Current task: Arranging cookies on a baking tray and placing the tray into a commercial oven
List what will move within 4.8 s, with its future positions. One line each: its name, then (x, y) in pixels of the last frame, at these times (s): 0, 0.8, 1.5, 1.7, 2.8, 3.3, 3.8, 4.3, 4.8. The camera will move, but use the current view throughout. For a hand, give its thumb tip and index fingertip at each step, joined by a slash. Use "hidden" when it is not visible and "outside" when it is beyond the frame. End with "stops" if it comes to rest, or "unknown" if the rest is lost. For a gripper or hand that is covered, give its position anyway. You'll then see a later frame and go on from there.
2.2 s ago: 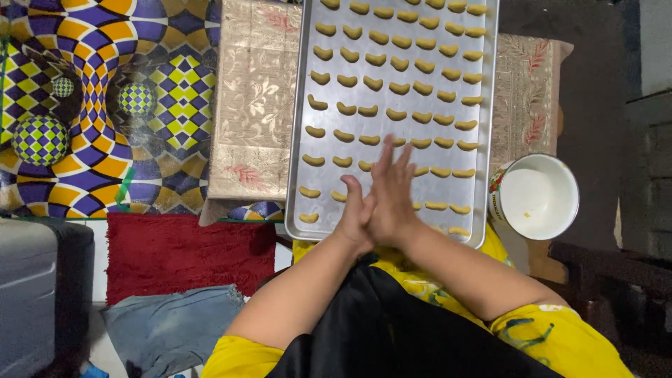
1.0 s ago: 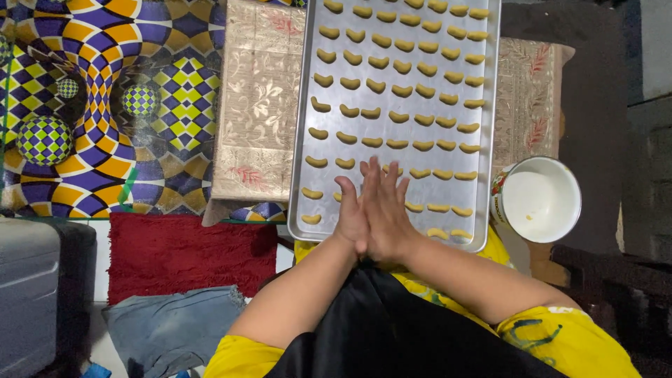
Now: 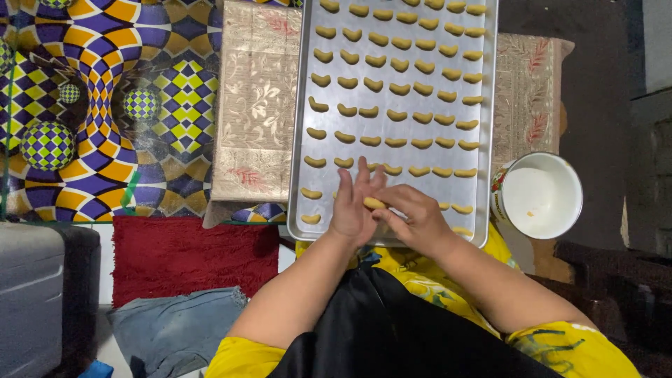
crescent of cookie dough: (374, 203) (383, 202) (348, 217) (343, 222) (339, 219) (334, 217) (339, 219) stops
crescent of cookie dough: hidden (367, 225) (367, 225) (367, 225) (367, 225) (367, 225) (367, 225) (367, 225) (381, 216)
left hand: (334, 169)/(362, 157) (324, 153)/(334, 137) (286, 133)/(287, 127) (289, 132)/(290, 127) (300, 132)/(299, 129) (300, 132)/(301, 130) (302, 133)/(303, 130) (353, 153)/(353, 147) (389, 175)/(383, 178)
right hand: (372, 212)/(370, 196) (381, 208)/(381, 195) (352, 220)/(352, 211) (351, 224)/(349, 215) (340, 231)/(353, 227) (343, 224)/(347, 219) (382, 226)/(381, 218) stops

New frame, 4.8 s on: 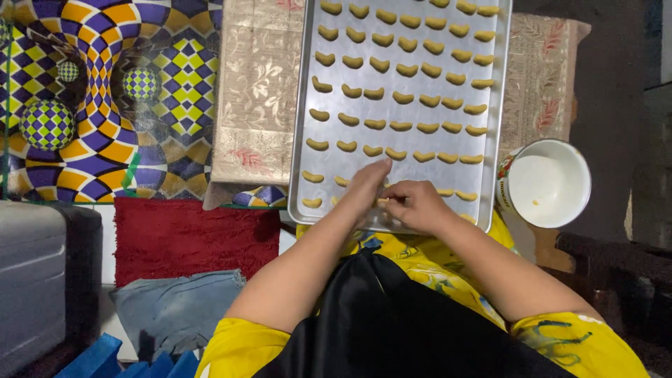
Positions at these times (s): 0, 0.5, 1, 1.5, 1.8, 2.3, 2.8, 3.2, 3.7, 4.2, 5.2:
left hand: (393, 159)/(386, 162) (385, 163)/(409, 182) (360, 155)/(408, 167) (365, 161)/(419, 172) (384, 174)/(417, 178) (352, 153)/(411, 153) (343, 164)/(391, 144) (350, 165)/(395, 149) (351, 154)/(400, 138) (331, 157)/(387, 147) (403, 166)/(393, 157)
right hand: (383, 208)/(383, 200) (387, 189)/(388, 190) (361, 224)/(369, 163) (364, 218)/(394, 147) (370, 197)/(403, 138) (352, 241)/(375, 164) (378, 187)/(418, 126) (380, 188)/(413, 128) (379, 180)/(421, 124) (381, 204)/(392, 178) (385, 204)/(384, 208)

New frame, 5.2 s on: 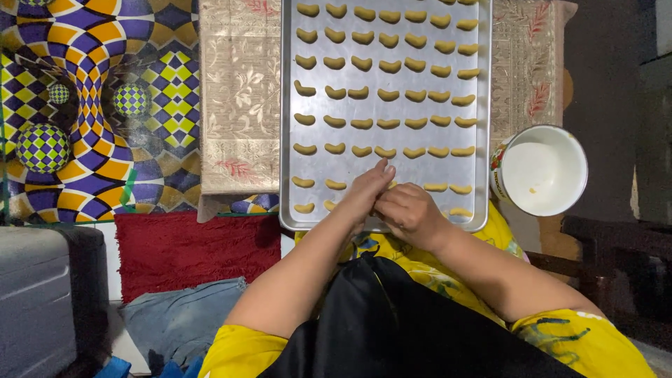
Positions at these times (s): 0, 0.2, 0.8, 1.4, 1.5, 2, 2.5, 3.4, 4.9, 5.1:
crescent of cookie dough: (370, 196) (369, 196) (342, 203) (360, 206) (361, 207) (361, 210) (362, 209) (362, 207) hidden hidden
left hand: (391, 166)/(383, 156) (360, 148)/(373, 154) (332, 132)/(327, 125) (333, 132)/(332, 128) (334, 131)/(333, 128) (311, 125)/(314, 121) (311, 125)/(314, 122) (330, 134)/(332, 130) (358, 208)/(361, 200) (356, 211)/(361, 201)
right hand: (376, 206)/(375, 210) (371, 201)/(368, 199) (342, 210)/(339, 199) (364, 212)/(365, 203) (363, 214)/(364, 202) (363, 213)/(366, 206) (335, 213)/(338, 203) (387, 218)/(387, 207) (392, 212)/(395, 210) (393, 213)/(395, 211)

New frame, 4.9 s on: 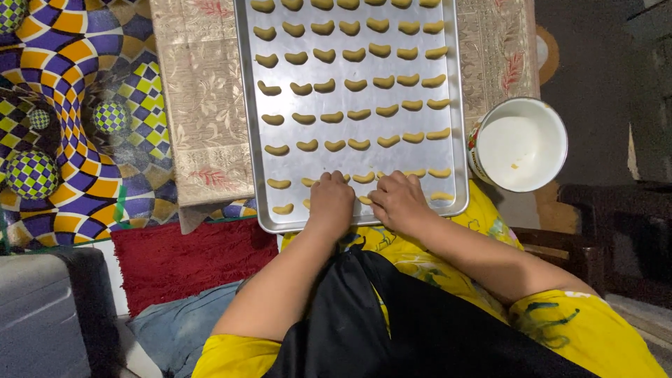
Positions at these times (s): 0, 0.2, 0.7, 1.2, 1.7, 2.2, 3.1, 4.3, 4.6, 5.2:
left hand: (338, 204)/(341, 195) (337, 206)/(341, 195) (355, 211)/(356, 196) (367, 211)/(365, 203) (368, 207)/(365, 206) (367, 206)/(365, 206) (370, 208)/(367, 202) (380, 210)/(382, 190) stops
right hand: (373, 204)/(376, 201) (374, 205)/(377, 202) (396, 211)/(396, 197) (397, 203)/(391, 204) (390, 206)/(401, 206) (398, 202)/(396, 198) (419, 204)/(417, 201) (420, 203)/(421, 196) (449, 196)/(446, 184) (440, 197)/(437, 200)

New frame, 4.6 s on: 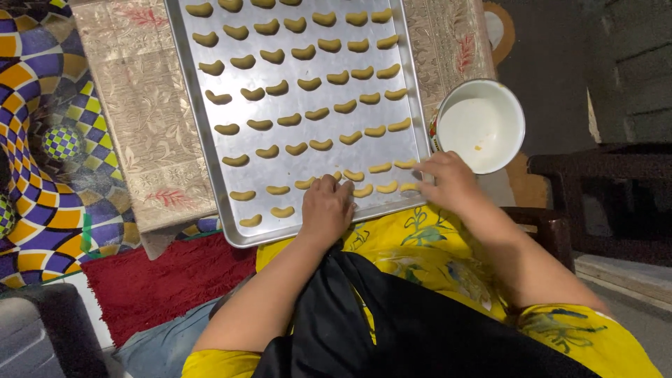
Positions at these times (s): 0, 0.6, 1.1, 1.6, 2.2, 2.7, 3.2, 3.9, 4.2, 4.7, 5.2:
left hand: (350, 206)/(349, 187) (349, 205)/(348, 185) (349, 205)/(347, 184) (347, 204)/(345, 184) (314, 180)/(309, 162) (230, 174)/(211, 163) (216, 211)/(198, 207) (223, 207)/(223, 199) (222, 209)/(222, 200) (220, 205)/(219, 197) (210, 195)/(211, 188)
right hand: (418, 184)/(414, 172) (411, 185)/(408, 189) (413, 188)/(421, 185) (416, 185)/(415, 180) (412, 184)/(410, 173) (390, 194)/(391, 184) (371, 193)/(370, 185) (412, 171)/(415, 160) (423, 165)/(423, 153) (423, 165)/(424, 152) (414, 167)/(425, 150)

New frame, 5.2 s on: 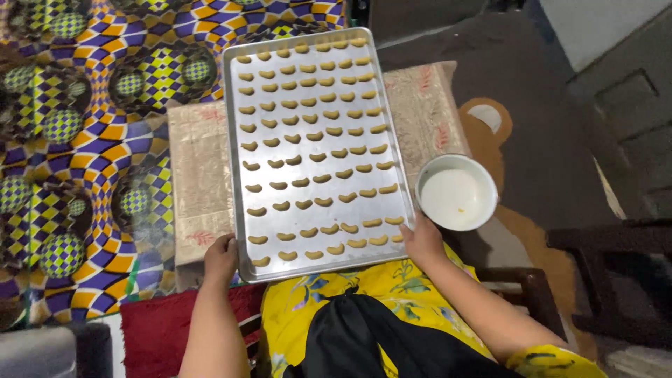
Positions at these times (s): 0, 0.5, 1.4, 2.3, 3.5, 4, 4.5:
metal baking tray of cookies: (314, 146) (310, 143) (312, 146) (266, 90) outside outside outside
left hand: (232, 240)/(234, 236) (232, 246)/(235, 246) (240, 208)/(236, 210) (226, 189)/(222, 193) (105, 44)/(96, 50) (131, 26)/(124, 34) (77, 40)/(71, 47)
right hand: (402, 225)/(414, 211) (392, 201)/(405, 200) (392, 160)/(399, 169) (369, 98)/(375, 107) outside outside outside

